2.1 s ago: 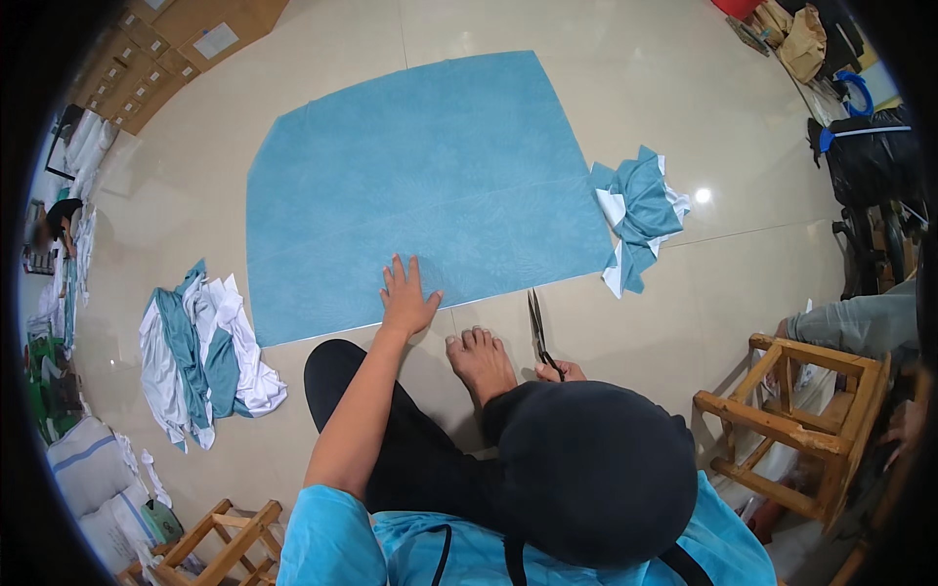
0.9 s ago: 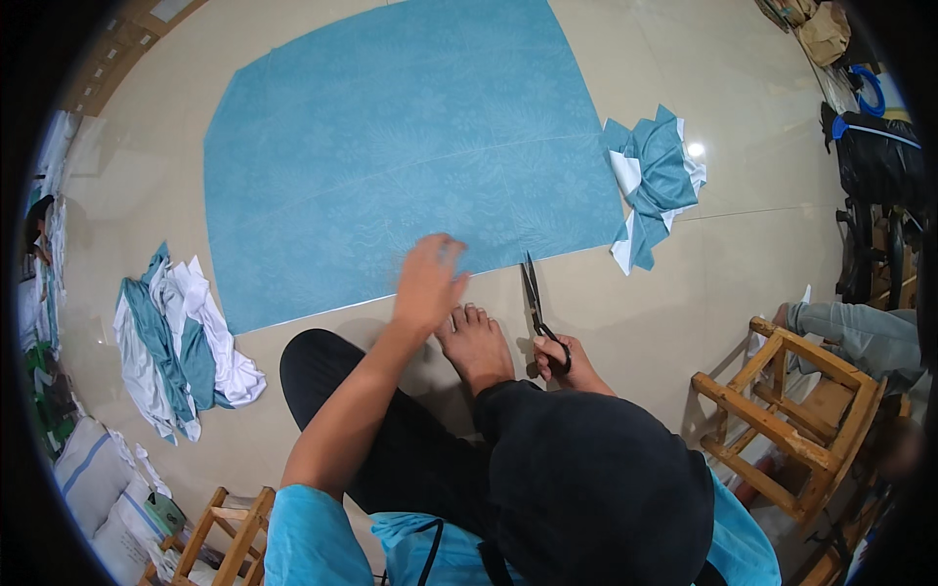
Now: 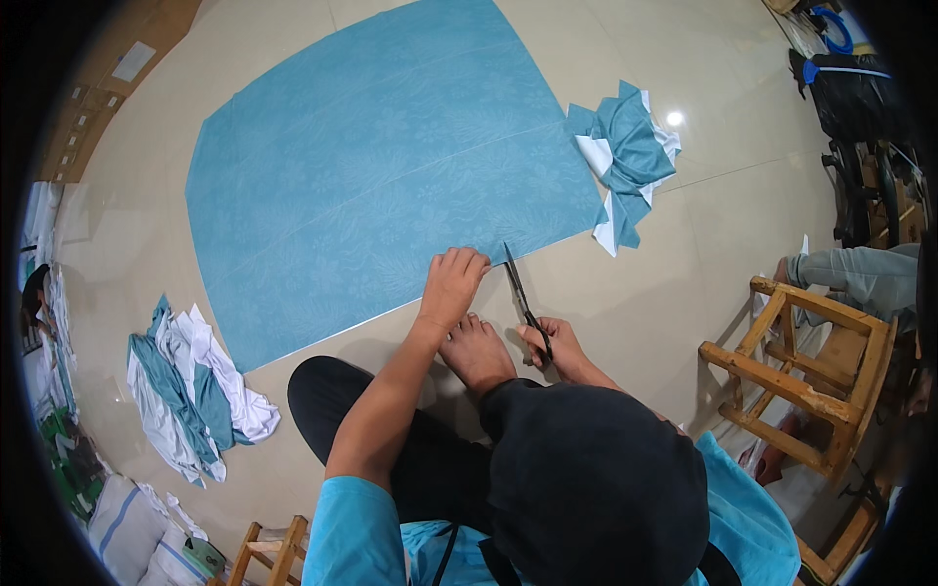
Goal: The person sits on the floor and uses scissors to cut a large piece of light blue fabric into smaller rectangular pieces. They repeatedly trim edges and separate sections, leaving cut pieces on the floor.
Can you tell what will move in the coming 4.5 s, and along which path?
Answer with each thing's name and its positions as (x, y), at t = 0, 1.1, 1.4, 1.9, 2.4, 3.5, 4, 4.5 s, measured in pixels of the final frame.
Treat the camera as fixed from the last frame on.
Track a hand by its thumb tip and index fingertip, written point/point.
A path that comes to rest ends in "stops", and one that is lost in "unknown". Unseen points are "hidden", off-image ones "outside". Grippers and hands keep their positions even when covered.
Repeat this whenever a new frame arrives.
black metal scissors: (523, 303) (522, 296) (521, 296) (521, 296) (521, 298) (517, 279) stops
right hand: (519, 327)/(530, 340) (518, 322)/(531, 337) (517, 323)/(533, 338) (517, 324)/(533, 338) (519, 326)/(535, 339) (512, 306)/(527, 319) stops

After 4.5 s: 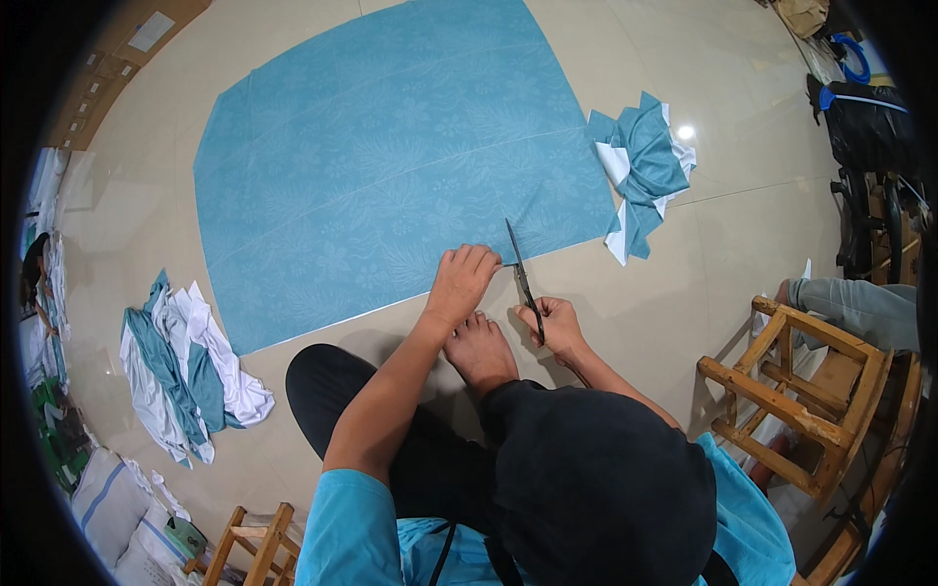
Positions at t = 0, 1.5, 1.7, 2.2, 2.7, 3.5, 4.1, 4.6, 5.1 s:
black metal scissors: (523, 281) (519, 267) (519, 263) (518, 258) (514, 241) (513, 243) (508, 224) stops
right hand: (517, 307)/(527, 320) (512, 294)/(525, 308) (512, 291)/(525, 304) (512, 286)/(526, 299) (507, 267)/(522, 281) (505, 267)/(520, 281) (499, 245)/(517, 261) stops

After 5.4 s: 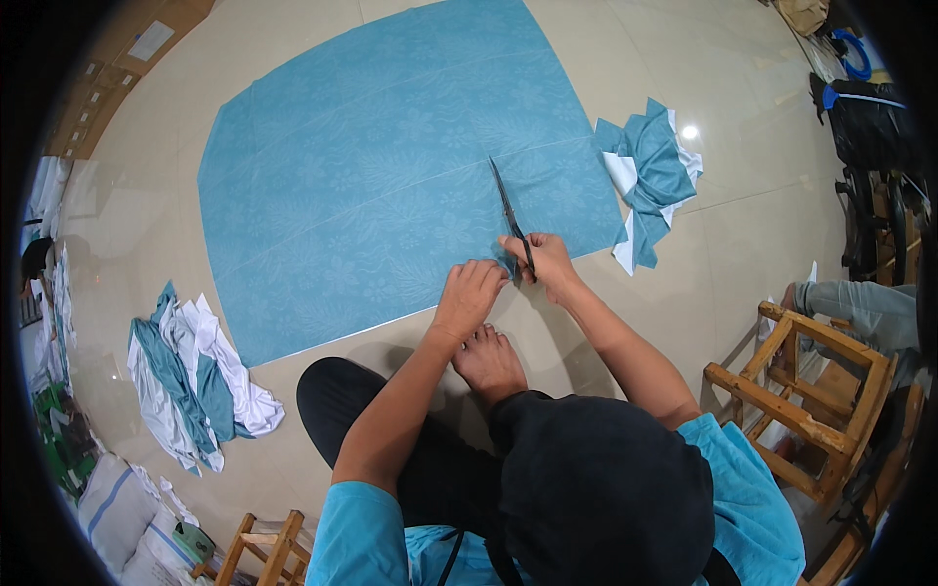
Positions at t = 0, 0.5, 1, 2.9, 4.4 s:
black metal scissors: (510, 218) (510, 218) (511, 220) (504, 200) (499, 183)
right hand: (502, 238)/(520, 254) (500, 239)/(519, 253) (501, 241)/(520, 255) (495, 221)/(514, 233) (489, 205)/(510, 217)

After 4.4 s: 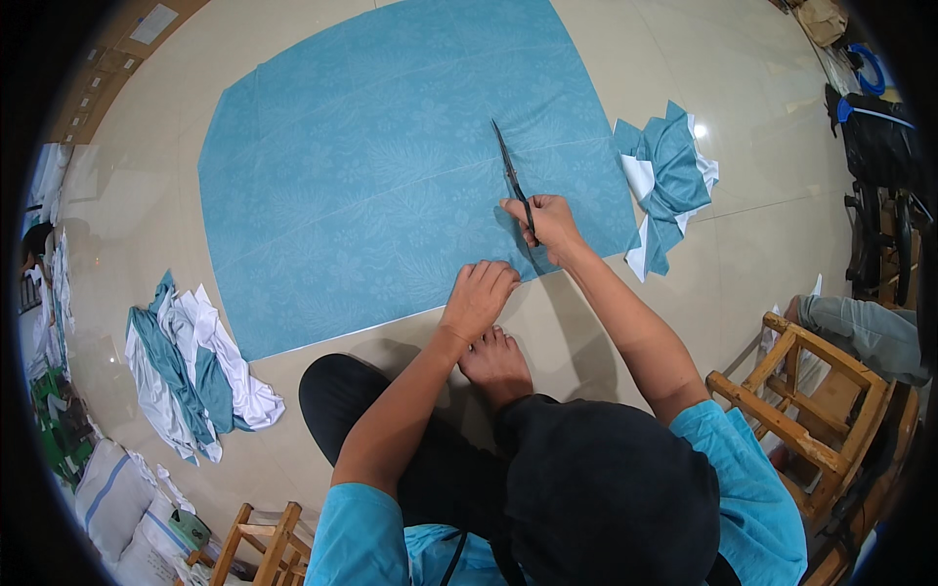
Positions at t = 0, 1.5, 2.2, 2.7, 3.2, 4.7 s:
black metal scissors: (513, 180) (507, 165) (503, 150) (503, 149) (498, 137) (493, 116)
right hand: (502, 203)/(523, 217) (496, 189)/(516, 201) (491, 169)/(510, 183) (492, 172)/(514, 185) (488, 155)/(504, 171) (480, 132)/(497, 147)

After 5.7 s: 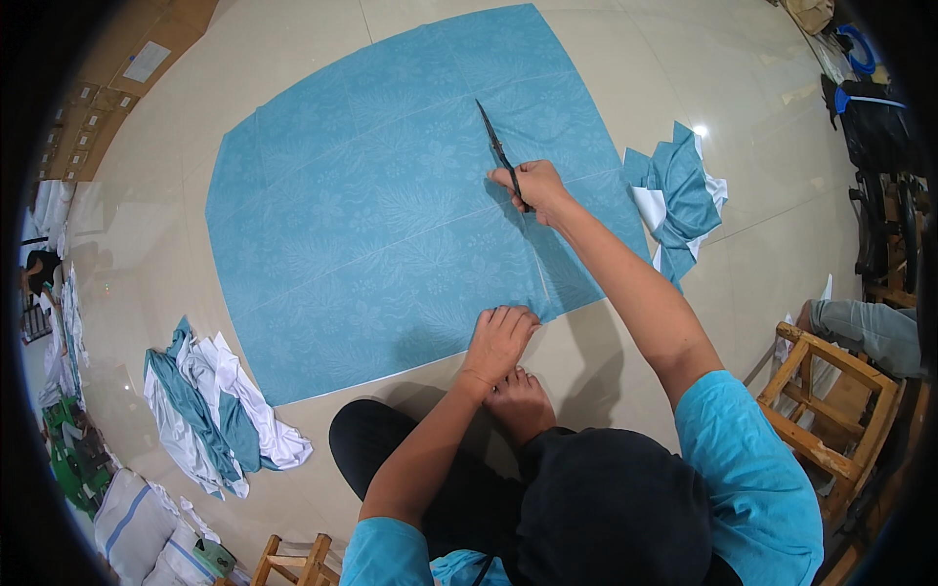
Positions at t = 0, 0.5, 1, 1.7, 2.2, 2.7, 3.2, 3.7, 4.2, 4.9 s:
black metal scissors: (500, 152) (496, 141) (495, 136) (494, 133) (489, 120) (488, 121) (489, 117) (484, 107) (484, 108) (478, 95)
right hand: (491, 175)/(510, 186) (485, 157)/(501, 171) (482, 154)/(499, 166) (481, 151)/(499, 163) (475, 135)/(493, 149) (479, 142)/(496, 149) (477, 133)/(494, 145) (468, 120)/(485, 133) (472, 126)/(489, 136) (465, 109)/(482, 121)

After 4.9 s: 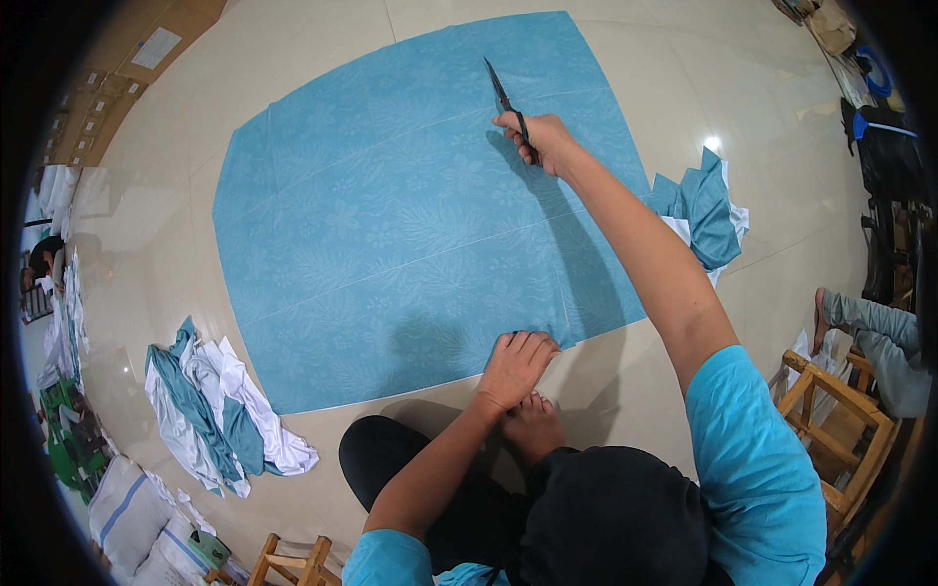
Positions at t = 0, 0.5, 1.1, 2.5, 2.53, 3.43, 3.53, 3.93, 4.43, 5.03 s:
black metal scissors: (507, 107) (506, 105) (504, 103) (496, 81) (495, 81) (494, 72) (493, 69) (489, 63) stops
right hand: (492, 120)/(510, 134) (491, 120)/(507, 131) (490, 118)/(507, 130) (479, 92)/(494, 106) (479, 92)/(494, 105) (479, 84)/(495, 96) (477, 79)/(493, 91) (473, 75)/(490, 84) (473, 80)/(490, 87) (470, 69)/(486, 78)

